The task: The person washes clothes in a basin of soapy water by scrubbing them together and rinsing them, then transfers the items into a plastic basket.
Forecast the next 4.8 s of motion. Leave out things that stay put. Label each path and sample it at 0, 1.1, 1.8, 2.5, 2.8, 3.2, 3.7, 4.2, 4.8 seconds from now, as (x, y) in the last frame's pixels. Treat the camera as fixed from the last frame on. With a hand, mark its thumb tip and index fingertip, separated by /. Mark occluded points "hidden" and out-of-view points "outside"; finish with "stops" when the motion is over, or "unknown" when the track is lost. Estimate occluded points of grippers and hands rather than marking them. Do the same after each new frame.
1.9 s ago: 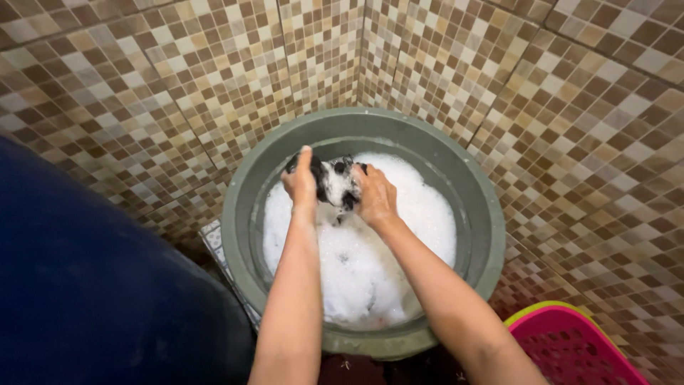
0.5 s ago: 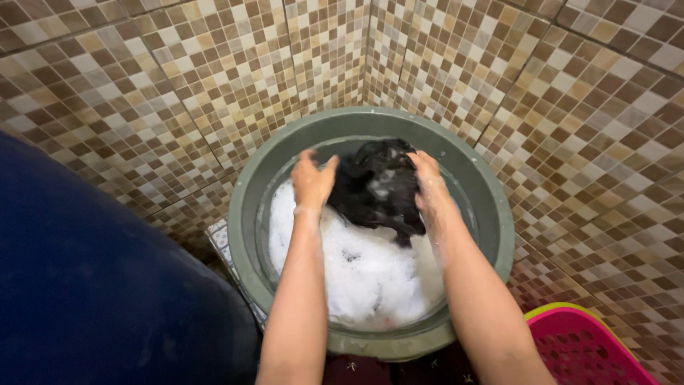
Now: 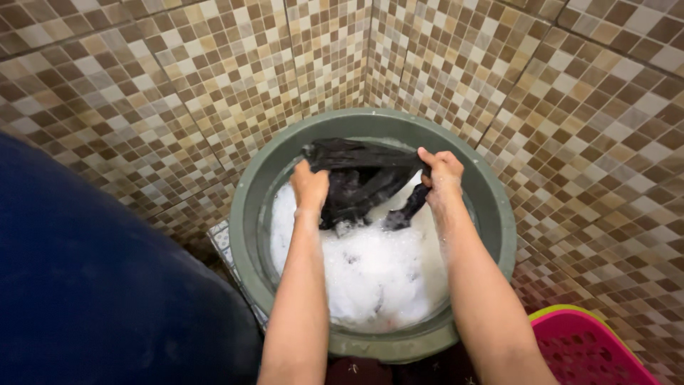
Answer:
black garment: (361, 180) (363, 202) (371, 184) (353, 193) (364, 172) (354, 213) (368, 195) (360, 219) (362, 208)
left hand: (329, 169)/(322, 157) (354, 187)/(350, 183) (316, 171)/(324, 146) (260, 168)/(258, 152) (275, 157)/(282, 145) (300, 174)/(308, 162) (311, 182)/(319, 176) (344, 226)/(351, 231) (344, 238)/(345, 243)
right hand: (421, 150)/(435, 160) (377, 163)/(381, 173) (469, 144)/(469, 136) (446, 164)/(441, 144) (475, 142)/(452, 125) (402, 197)/(397, 173) (438, 153)/(435, 140) (370, 209)/(358, 195) (357, 237)/(355, 227)

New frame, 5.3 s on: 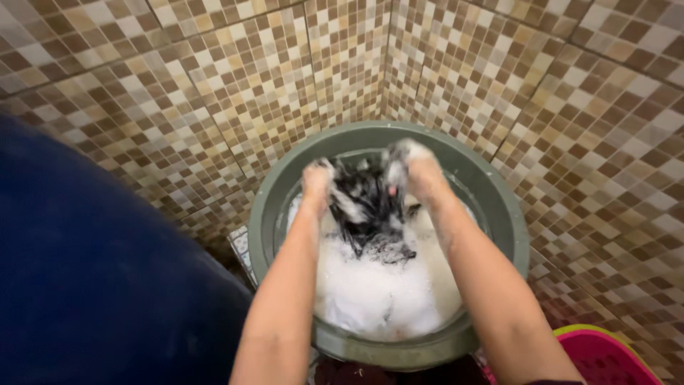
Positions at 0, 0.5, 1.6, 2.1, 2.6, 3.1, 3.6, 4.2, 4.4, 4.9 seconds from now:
black garment: (367, 205) (364, 217) (382, 232) (378, 232) (370, 245) (367, 232) (388, 233) (366, 227) (370, 205) (365, 216)
left hand: (325, 172)/(332, 169) (334, 158)/(339, 152) (384, 204)/(381, 187) (371, 217)/(367, 206) (364, 218)/(366, 210) (360, 195)/(367, 187) (391, 196)/(390, 203) (360, 177)/(371, 177) (375, 179)/(382, 179) (354, 174)/(365, 177)
right hand: (398, 145)/(391, 145) (396, 195)/(395, 189) (380, 190)/(370, 183) (330, 240)/(324, 229) (351, 229)/(340, 216) (362, 203)/(366, 188) (400, 180)/(395, 180) (369, 190)/(381, 172) (376, 199)/(387, 164) (345, 209)/(353, 191)

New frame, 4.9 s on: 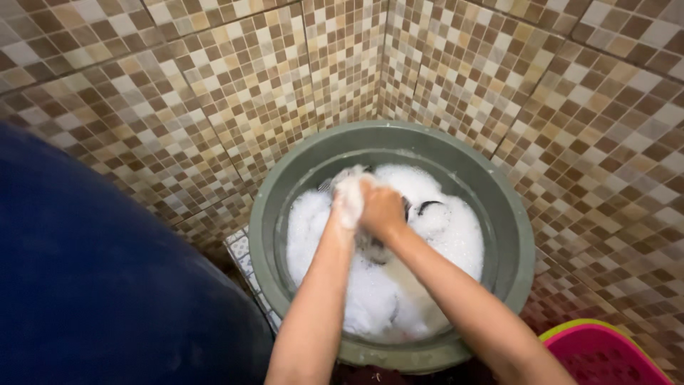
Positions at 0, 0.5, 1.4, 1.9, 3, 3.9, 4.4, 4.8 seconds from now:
black garment: (368, 216) (380, 230) (368, 227) (362, 202) (372, 246) (381, 246) (376, 256) (380, 239)
left hand: (355, 173)/(366, 176) (364, 173)/(382, 179) (345, 170)/(362, 169) (357, 177)/(364, 174) (337, 175)/(348, 177) (353, 173)/(325, 162) (337, 174)/(338, 174) (357, 166)/(367, 169)
right hand: (348, 210)/(355, 191) (366, 179)/(386, 167) (339, 202)/(358, 159) (372, 176)/(382, 156) (335, 211)/(348, 186) (360, 207)/(359, 163) (337, 211)/(338, 181) (367, 195)/(368, 177)

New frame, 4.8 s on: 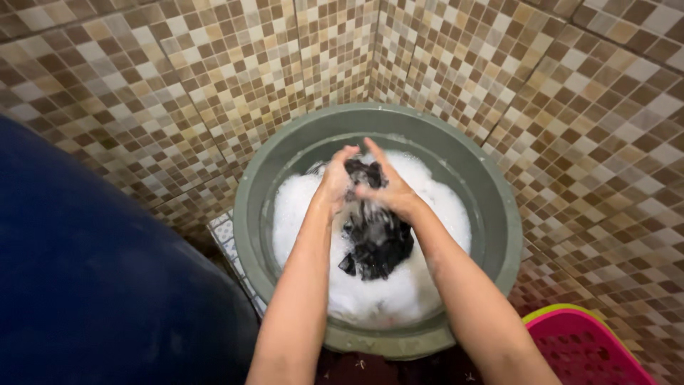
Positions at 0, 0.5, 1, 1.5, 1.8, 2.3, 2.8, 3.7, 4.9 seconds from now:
black garment: (372, 227) (392, 210) (363, 205) (357, 207) (364, 192) (355, 201) (366, 226) (370, 237) (371, 229)
left hand: (350, 151)/(360, 155) (374, 162)/(414, 204) (344, 160)/(361, 156) (346, 157)/(358, 160) (365, 162)/(369, 161) (334, 157)/(345, 154) (358, 162)/(364, 152) (347, 159)/(358, 157) (340, 147)/(354, 154)
right hand: (360, 182)/(362, 163) (434, 146)/(431, 143) (359, 168)/(386, 135) (338, 189)/(355, 169) (374, 169)/(379, 156) (331, 203)/(337, 175) (359, 185)/(378, 153) (341, 195)/(349, 162) (359, 186)/(363, 160)

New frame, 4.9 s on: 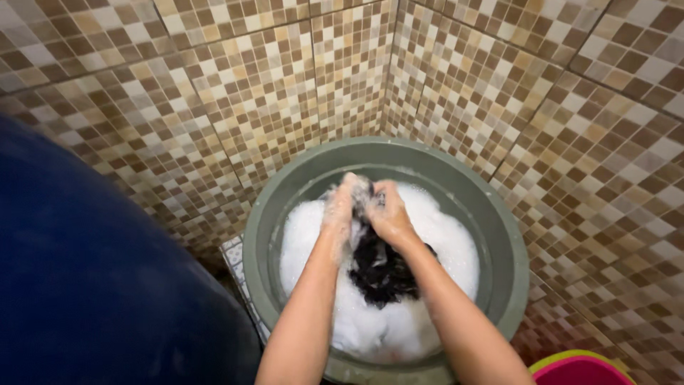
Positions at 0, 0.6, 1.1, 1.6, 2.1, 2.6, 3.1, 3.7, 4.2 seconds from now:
black garment: (377, 257) (401, 248) (384, 254) (378, 252) (377, 259) (372, 223) (356, 231) (372, 248) (366, 221)
left hand: (351, 176)/(364, 183) (370, 201)/(376, 244) (365, 191)/(381, 189) (351, 193)/(363, 199) (364, 181)/(375, 189) (380, 194)/(380, 192) (337, 181)/(356, 180) (349, 184)/(370, 185) (357, 184)/(371, 185)
right hand: (368, 213)/(372, 189) (430, 171)/(427, 171) (373, 208)/(377, 186) (346, 213)/(348, 207) (357, 212)/(365, 192) (388, 201)/(385, 189) (326, 234)/(348, 203) (363, 207)/(377, 181) (365, 196)/(370, 174)

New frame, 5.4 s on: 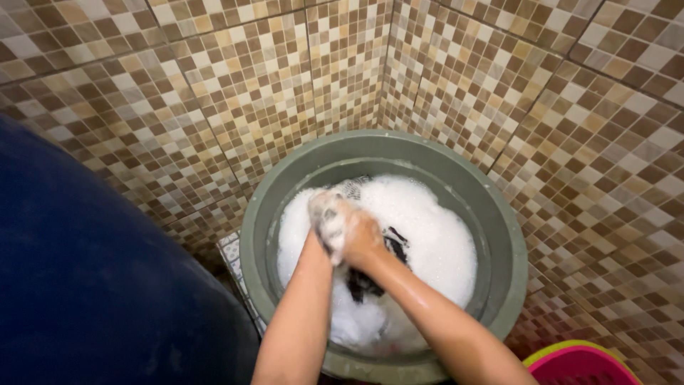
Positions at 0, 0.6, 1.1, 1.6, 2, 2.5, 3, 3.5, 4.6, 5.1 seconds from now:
black garment: (358, 248) (362, 259) (387, 253) (362, 235) (354, 216) (365, 211) (359, 227) (371, 244) (364, 235) (375, 244)
left hand: (341, 188)/(342, 182) (337, 184)/(345, 188) (388, 227)/(386, 239) (350, 185)/(363, 194) (338, 172)/(357, 185) (354, 177)/(362, 180) (339, 176)/(354, 179) (363, 186)/(372, 184) (350, 186)/(351, 176) (360, 181)/(347, 161)
right hand: (332, 246)/(340, 205) (325, 225)/(333, 210) (381, 178)/(388, 178) (349, 198)/(364, 187) (328, 230)/(341, 193) (377, 200)/(383, 167) (327, 220)/(340, 192) (358, 194)/(361, 180) (337, 210)/(346, 186) (354, 201)/(363, 167)

